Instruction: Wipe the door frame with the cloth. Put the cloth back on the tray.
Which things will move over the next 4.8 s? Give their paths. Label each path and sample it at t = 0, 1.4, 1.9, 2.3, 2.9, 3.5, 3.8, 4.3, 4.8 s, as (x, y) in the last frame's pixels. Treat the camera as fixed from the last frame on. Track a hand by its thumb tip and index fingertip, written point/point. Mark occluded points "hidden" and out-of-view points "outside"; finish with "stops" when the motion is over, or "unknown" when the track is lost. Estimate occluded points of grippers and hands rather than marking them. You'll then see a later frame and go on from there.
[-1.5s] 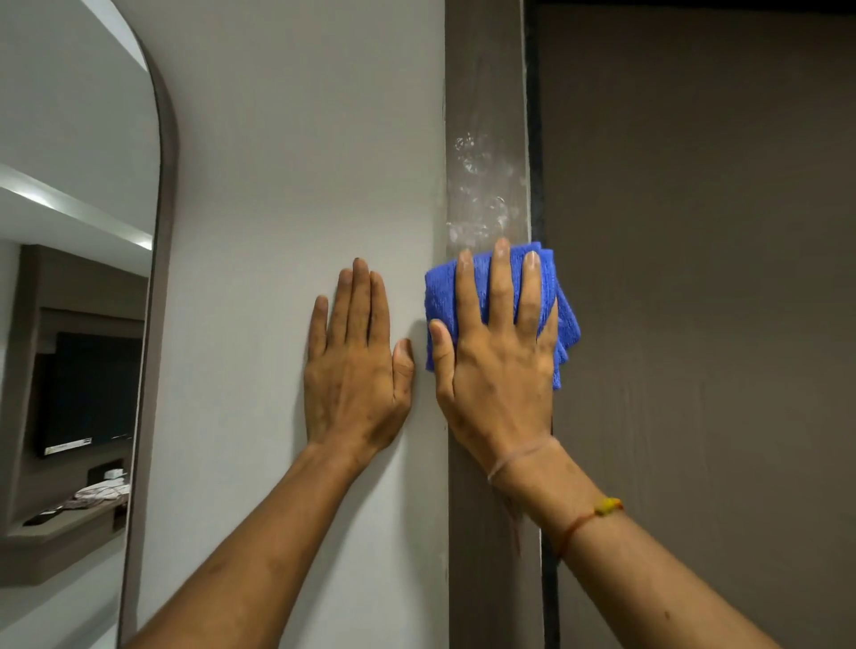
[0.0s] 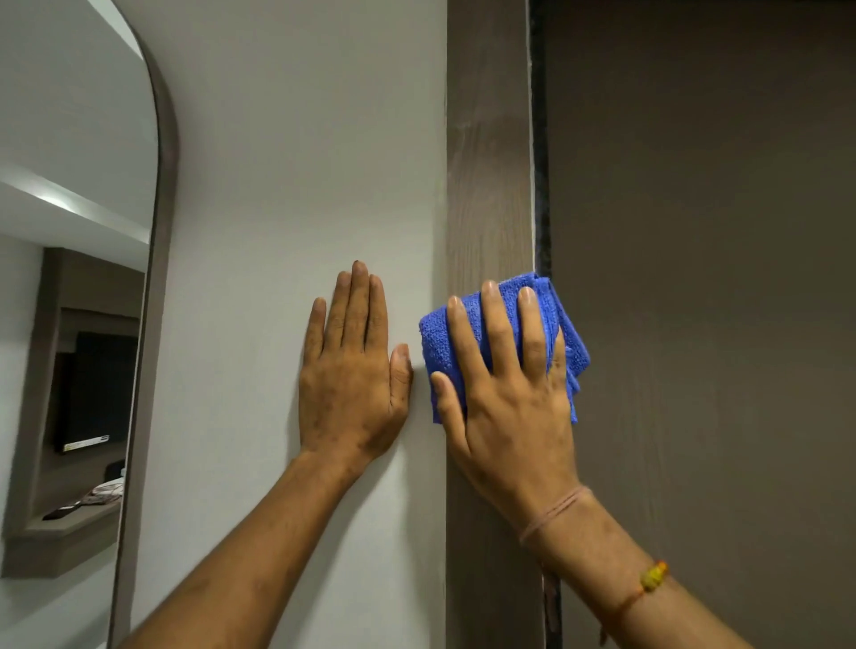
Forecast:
folded blue cloth: (502, 349) (494, 377) (487, 303) (486, 241) (485, 299) (487, 334) (488, 278) (707, 467) hidden
left hand: (401, 343)/(370, 275) (398, 345)/(371, 279) (396, 345)/(370, 279) (399, 342)/(372, 279) (397, 343)/(372, 278) (398, 348)/(373, 280) (394, 350)/(373, 282) (701, 462)/(629, 410) unknown
right hand: (438, 372)/(463, 306) (421, 401)/(450, 330) (413, 321)/(443, 257) (413, 261)/(440, 197) (411, 320)/(438, 253) (413, 369)/(446, 290) (420, 304)/(449, 233) (661, 473)/(722, 395) unknown

